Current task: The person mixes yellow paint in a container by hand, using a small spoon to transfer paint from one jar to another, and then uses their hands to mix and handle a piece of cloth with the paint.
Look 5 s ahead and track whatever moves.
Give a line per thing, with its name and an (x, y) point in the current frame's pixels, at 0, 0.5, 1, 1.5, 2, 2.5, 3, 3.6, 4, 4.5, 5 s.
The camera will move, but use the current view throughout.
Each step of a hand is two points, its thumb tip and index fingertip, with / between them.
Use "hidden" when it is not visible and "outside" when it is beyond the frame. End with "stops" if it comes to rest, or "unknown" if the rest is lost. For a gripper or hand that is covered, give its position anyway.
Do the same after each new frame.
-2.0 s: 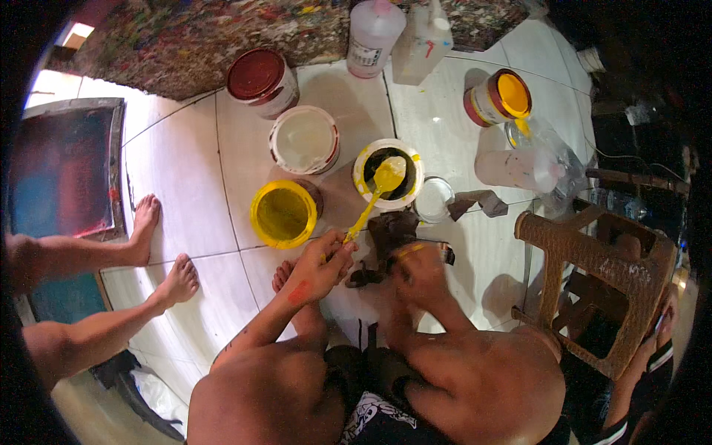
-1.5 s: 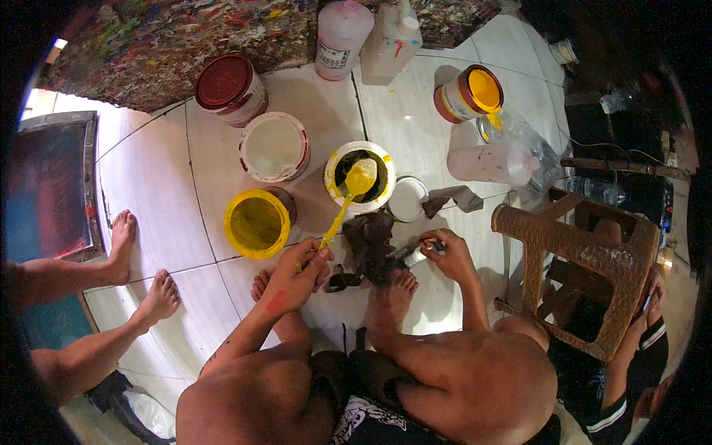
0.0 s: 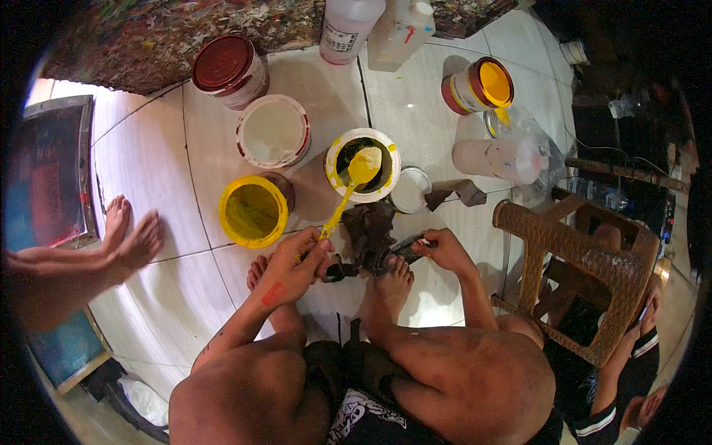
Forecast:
small black card packet: (409, 249) (409, 248) (411, 251) (408, 252) (410, 253) (413, 258) (424, 247) (426, 254) (407, 248) (409, 245) (409, 243)
right hand: (412, 248)/(420, 249) (424, 247)/(419, 236) (430, 254)/(426, 255) (426, 252)/(424, 249) (427, 247)/(427, 245) (429, 253)/(427, 258) (442, 258)/(437, 252) (418, 252)/(425, 236) (421, 233)/(422, 228) (422, 233)/(420, 230) (440, 227)/(436, 227)

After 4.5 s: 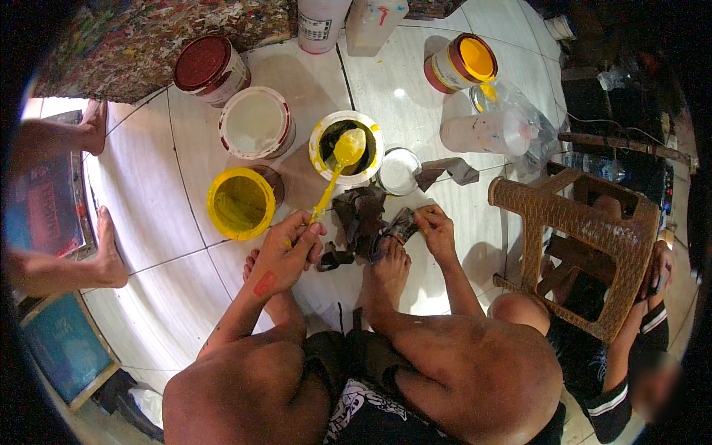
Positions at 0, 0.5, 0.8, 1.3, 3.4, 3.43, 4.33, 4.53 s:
right hand: (417, 216)/(415, 213) (435, 209)/(431, 209) (473, 200)/(485, 186) (392, 234)/(399, 203) (414, 228)/(417, 227) (418, 232)/(418, 227) (416, 239)/(404, 228) (417, 237)/(407, 230)

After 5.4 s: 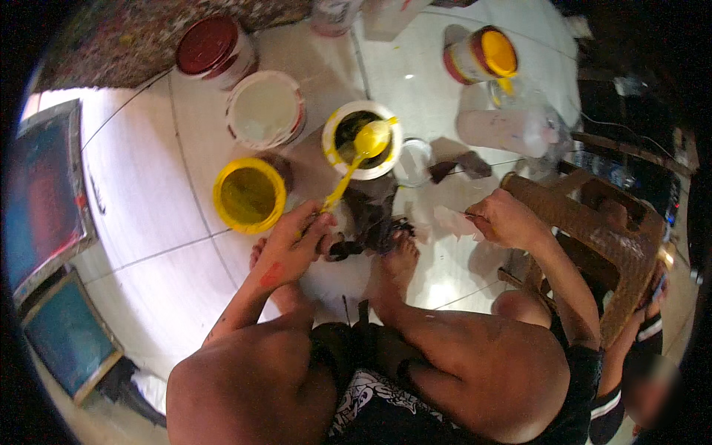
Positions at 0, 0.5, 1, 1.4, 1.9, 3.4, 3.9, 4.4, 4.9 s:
small black card packet: (469, 219) (450, 210) (448, 220) (464, 204) (442, 206) (400, 168) (383, 175) (382, 177) (388, 156)
left hand: (328, 219)/(330, 228) (327, 213)/(331, 223) (328, 212)/(332, 223) (333, 213)/(343, 217) (339, 215)/(350, 220) (350, 219)/(349, 232) (350, 222)/(352, 235) stops
right hand: (468, 221)/(469, 222) (453, 209)/(452, 200) (440, 212)/(442, 203) (457, 198)/(455, 187) (450, 205)/(435, 195) (397, 178)/(386, 161) (384, 200)/(371, 168) (388, 203)/(370, 167) (389, 182)/(382, 150)

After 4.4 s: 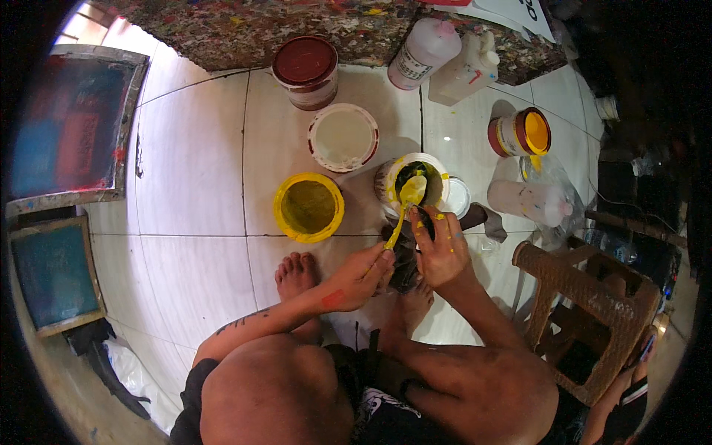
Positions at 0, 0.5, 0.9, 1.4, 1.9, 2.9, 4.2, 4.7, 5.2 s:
small black card packet: (424, 220) (432, 204) (437, 212) (425, 214) (418, 209) (417, 209) (427, 195) (415, 207) (458, 212)
left hand: (390, 253)/(388, 267) (393, 253)/(391, 268) (392, 250)/(393, 265) (393, 248)/(392, 263) (390, 253)/(390, 267) (390, 253)/(388, 270) (387, 256)/(381, 261) (386, 263)/(377, 259) (373, 255)/(361, 253)
right hand: (423, 244)/(417, 209) (428, 225)/(428, 197) (430, 231)/(431, 209) (421, 232)/(423, 211) (417, 240)/(417, 210) (422, 228)/(420, 198) (419, 231)/(420, 204) (419, 225)/(424, 201) (458, 221)/(462, 198)

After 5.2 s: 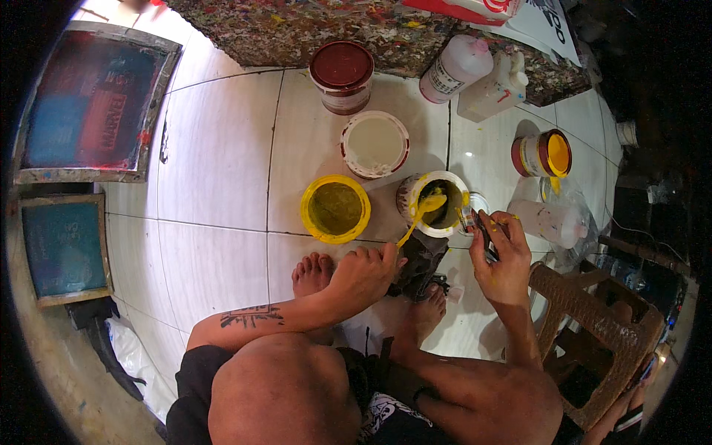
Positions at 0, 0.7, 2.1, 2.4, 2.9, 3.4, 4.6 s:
yellow plastic spoon: (417, 218) (414, 224) (434, 231) (436, 232) (434, 233) (434, 232) (487, 234)
small black card packet: (476, 226) (434, 220) (449, 220) (445, 222) (451, 221) (468, 219) (502, 261)
left hand: (390, 262)/(378, 259) (388, 265)/(377, 256) (388, 272)/(377, 265) (388, 273)/(376, 265) (384, 274)/(371, 266) (379, 270)/(367, 265) (453, 258)/(445, 270)
right hand: (475, 234)/(480, 212) (436, 239)/(439, 215) (451, 229)/(455, 212) (449, 233)/(452, 218) (454, 234)/(458, 217) (463, 230)/(471, 212) (513, 261)/(509, 252)

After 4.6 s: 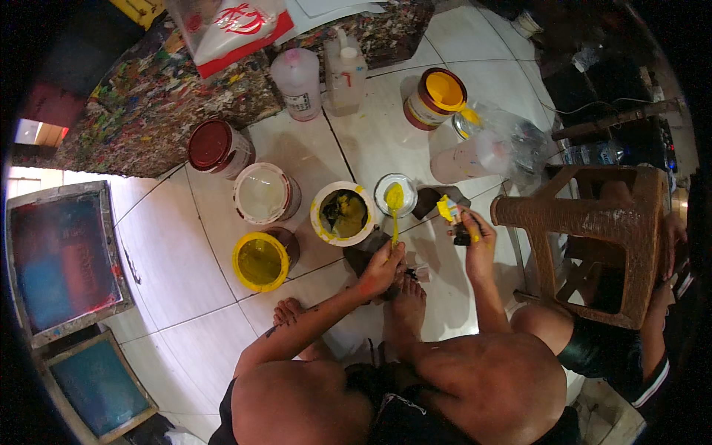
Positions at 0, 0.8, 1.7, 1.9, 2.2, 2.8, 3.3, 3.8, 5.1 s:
yellow plastic spoon: (395, 214) (341, 242) stops
small black card packet: (455, 220) (371, 211) (345, 218) stops
crumpled dark rag: (365, 258) (365, 258) (365, 258) (365, 258) (365, 258) (350, 276) (336, 291) (334, 291) (291, 242)
small brown cloth strip: (431, 200) (431, 200) (434, 197) (462, 219) (360, 235) (358, 258) hidden hidden hidden
yellow-rimmed paint tub: (264, 260) (264, 260) (264, 260) (264, 260) (265, 260) (263, 264) (274, 268) stops
left hand: (401, 244)/(403, 258) (384, 282)/(368, 263) (331, 306)/(316, 291) (294, 294)/(256, 278) (300, 271)/(249, 245) (301, 273)/(248, 246) (303, 275)/(255, 247) (307, 276)/(258, 248) (308, 277)/(260, 250)
right hand: (462, 215)/(455, 209) (375, 209)/(377, 195) (446, 204)/(444, 188) (469, 206)/(463, 188) (388, 232)/(360, 215) (371, 291)/(346, 270) (342, 315)/(330, 287) (343, 303)/(313, 277) (289, 276)/(277, 267)

